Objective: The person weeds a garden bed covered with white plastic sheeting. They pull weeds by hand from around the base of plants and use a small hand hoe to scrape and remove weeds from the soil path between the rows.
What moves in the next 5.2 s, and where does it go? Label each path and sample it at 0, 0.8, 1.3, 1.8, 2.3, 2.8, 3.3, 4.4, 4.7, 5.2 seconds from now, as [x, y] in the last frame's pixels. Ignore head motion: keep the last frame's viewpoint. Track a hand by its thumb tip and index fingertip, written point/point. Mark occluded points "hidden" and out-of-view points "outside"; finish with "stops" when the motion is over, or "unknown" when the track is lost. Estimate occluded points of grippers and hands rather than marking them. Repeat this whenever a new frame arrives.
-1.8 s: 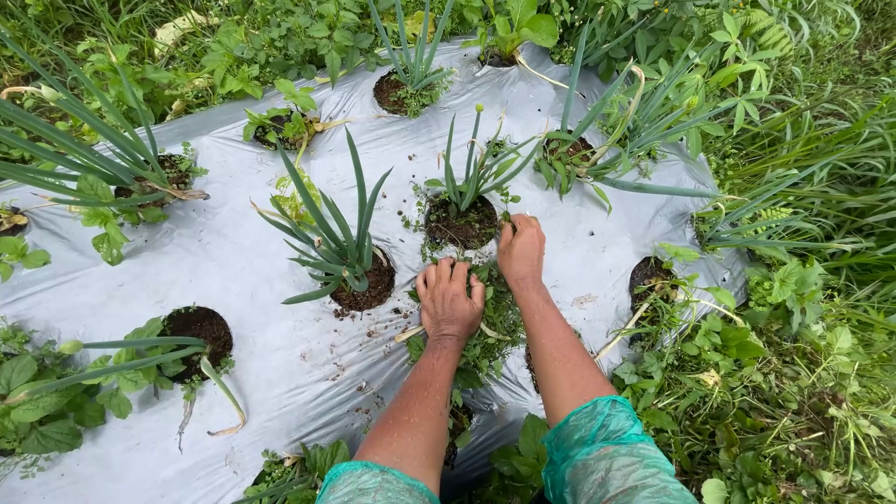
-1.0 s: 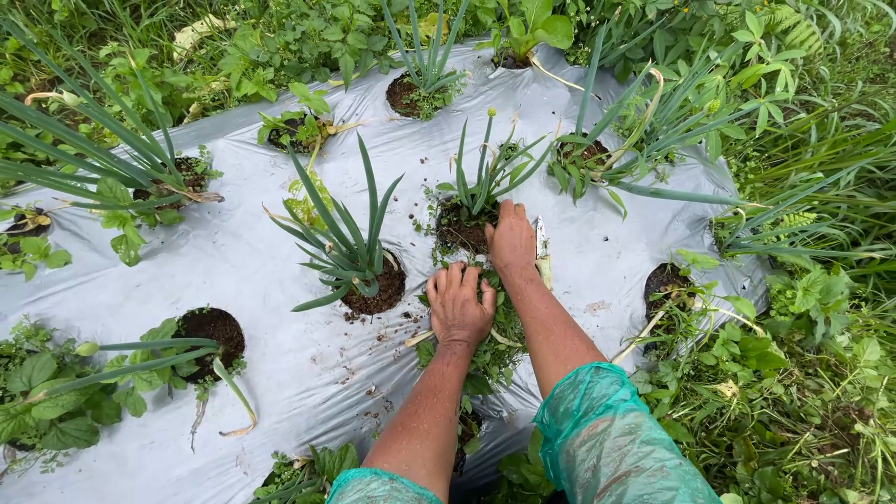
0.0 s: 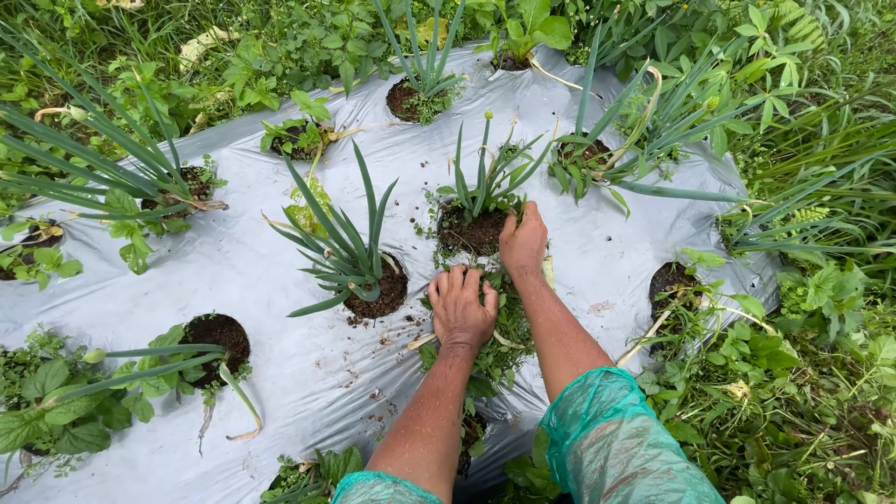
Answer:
right hand: [513, 219]/[516, 217] [504, 221]/[502, 221] [458, 231]/[464, 230] [455, 217]/[464, 208] [461, 217]/[466, 221] [475, 232]/[473, 230] [441, 238]/[452, 221] [456, 252]/[464, 222] [475, 241]/[473, 241] [479, 239]/[471, 228]

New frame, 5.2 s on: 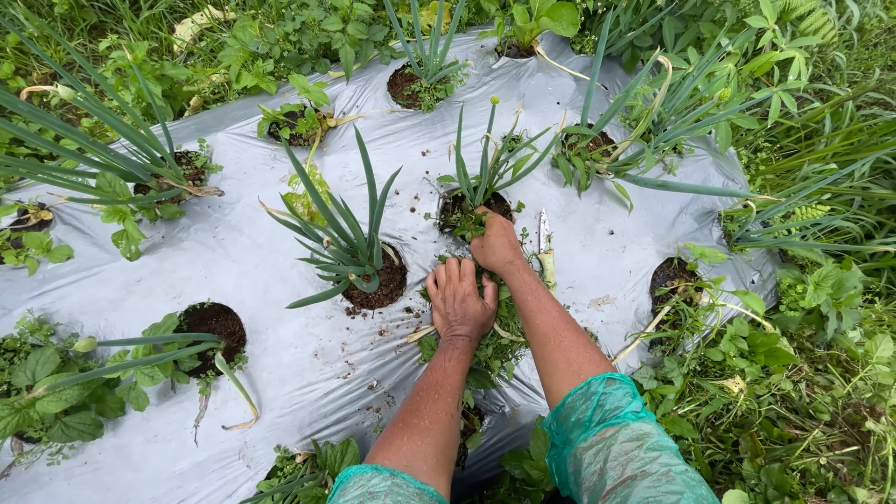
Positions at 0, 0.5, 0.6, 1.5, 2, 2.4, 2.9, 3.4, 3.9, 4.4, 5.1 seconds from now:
bunch of pulled weeds: [498, 336] [498, 336] [498, 336] [498, 336] [498, 336] [498, 336] [498, 336] [498, 336] [498, 336] [498, 336] [509, 358]
right hand: [481, 231]/[473, 220] [465, 220]/[460, 225] [464, 222]/[460, 226] [497, 234]/[499, 219] [472, 229]/[464, 194] [471, 228]/[465, 193] [485, 235]/[476, 240] [507, 241]/[488, 221] [500, 238]/[489, 216] [519, 250]/[506, 232] [514, 285]/[503, 257]

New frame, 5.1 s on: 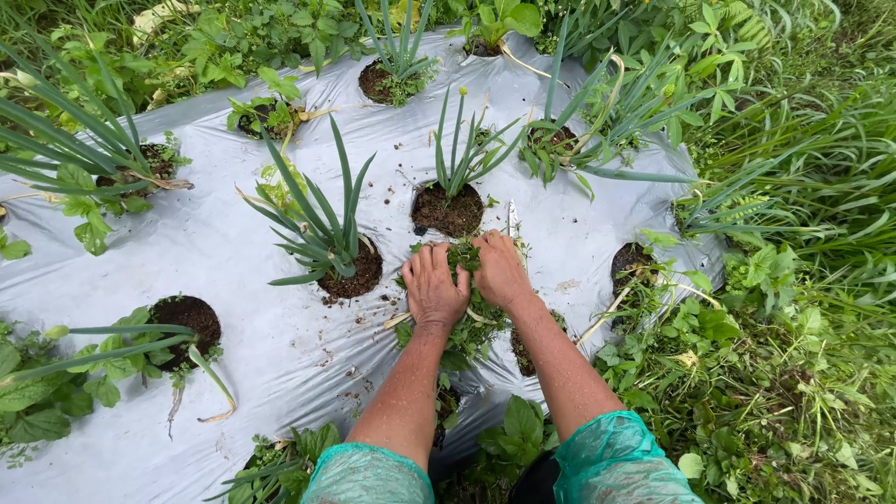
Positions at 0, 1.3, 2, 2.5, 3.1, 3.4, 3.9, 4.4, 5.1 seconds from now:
small knife with pale handle: [515, 232] [515, 232] [532, 241] [459, 285] [464, 282] [492, 285] [600, 286] [674, 359] [836, 486]
bunch of pulled weeds: [470, 301] [510, 334] [494, 325] [469, 353] [462, 335] [486, 342] [583, 331] [662, 376] [812, 488]
left hand: [459, 270]/[449, 250] [473, 355]/[471, 289] [432, 338]/[456, 294] [452, 343]/[437, 286] [455, 346]/[431, 309] [470, 339]/[444, 312] [570, 347]/[542, 308] [635, 387]/[617, 364] [793, 496]/[766, 457]
right hand: [484, 269]/[472, 243] [520, 285]/[530, 261] [537, 274]/[533, 276] [467, 312]/[468, 280] [460, 316]/[471, 296] [489, 322]/[497, 308] [590, 328]/[596, 314] [661, 378]/[668, 369] [817, 500]/[822, 499]

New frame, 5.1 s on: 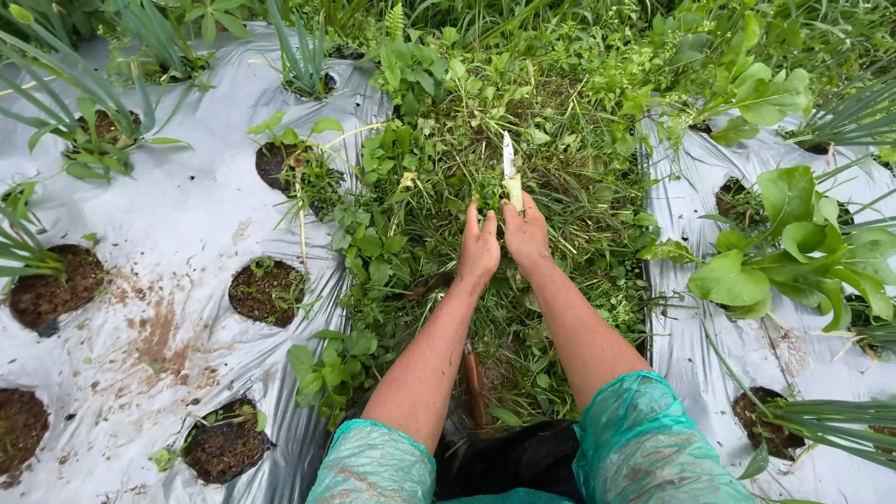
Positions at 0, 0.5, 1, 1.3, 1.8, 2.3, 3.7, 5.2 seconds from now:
small knife with pale handle: [511, 174] [520, 174] [425, 243] [392, 257] [404, 267] [407, 296] hidden hidden
hand hoe with wooden handle: [469, 357] [469, 357] [469, 357] [468, 331] [478, 309] [487, 292] outside outside
left hand: [492, 209]/[475, 200] [510, 205]/[502, 210] [425, 264]/[423, 261] [407, 279]/[394, 276] [417, 284]/[399, 283] [425, 300]/[429, 320] unknown
right hand: [499, 197]/[515, 190] [518, 204]/[521, 211] [448, 275]/[457, 271] [453, 351]/[471, 338] [469, 322]/[488, 303] [479, 317]/[501, 303] unknown

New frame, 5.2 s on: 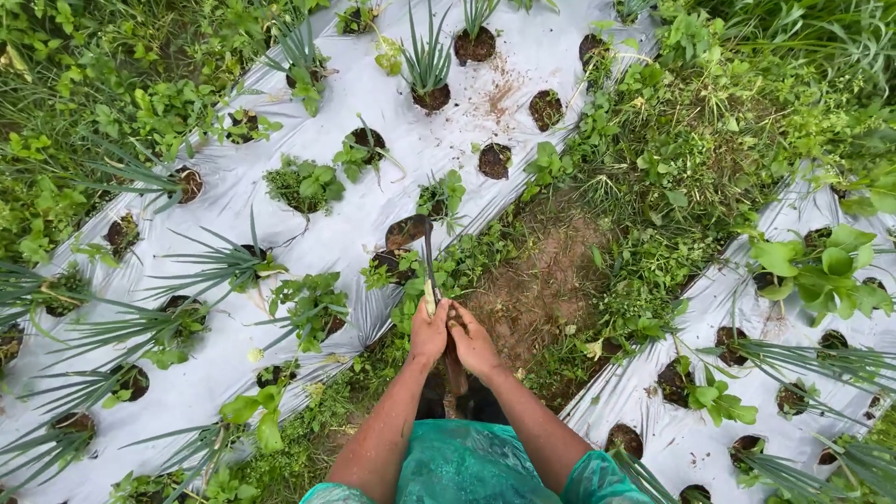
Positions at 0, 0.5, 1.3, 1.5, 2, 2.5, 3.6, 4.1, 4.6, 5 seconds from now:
small knife with pale handle: [428, 288] [421, 262] [396, 207] [411, 200] [439, 215] [461, 228] [455, 226] [449, 223] stops
hand hoe with wooden handle: [434, 291] [426, 263] [410, 209] stops
left hand: [447, 296]/[430, 294] [434, 268]/[417, 265] [405, 216]/[403, 216] [419, 213]/[416, 218] [445, 236]/[440, 226] [438, 220]/[439, 215] [440, 211]/[437, 210] [440, 215]/[437, 215] [422, 201]/[421, 200] [420, 207]/[416, 199]
right hand: [450, 318]/[454, 304] [444, 290]/[440, 276] [421, 233]/[423, 216] [425, 233]/[424, 218] [440, 224]/[442, 221] [468, 235]/[469, 239] [459, 236]/[457, 228] [451, 230]/[448, 222] stops

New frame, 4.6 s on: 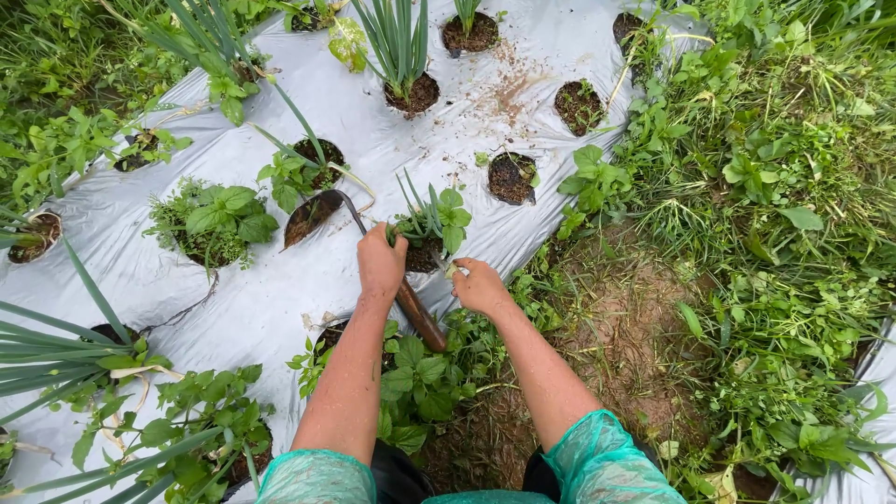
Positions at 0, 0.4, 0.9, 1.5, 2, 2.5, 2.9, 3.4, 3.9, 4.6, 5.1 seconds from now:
small knife with pale handle: [449, 266] [443, 266] [440, 268] [423, 264] [419, 264] [450, 272] [453, 274] [464, 274] [478, 250] hidden hidden
left hand: [398, 239]/[397, 239] [398, 252]/[390, 240] [395, 251]/[392, 248] [391, 261]/[390, 254] [387, 256]/[385, 247] [390, 243]/[391, 235] [401, 229]/[409, 224] [405, 234]/[413, 228] [409, 235]/[401, 218] stops
right hand: [454, 277]/[452, 269] [450, 281]/[452, 273] [447, 283]/[447, 273] [422, 275]/[423, 259] [424, 273]/[419, 259] [460, 292]/[456, 287] [464, 294]/[459, 294] [470, 287]/[465, 298] [462, 256]/[467, 259] [438, 233]/[448, 232] [442, 230]/[449, 221]

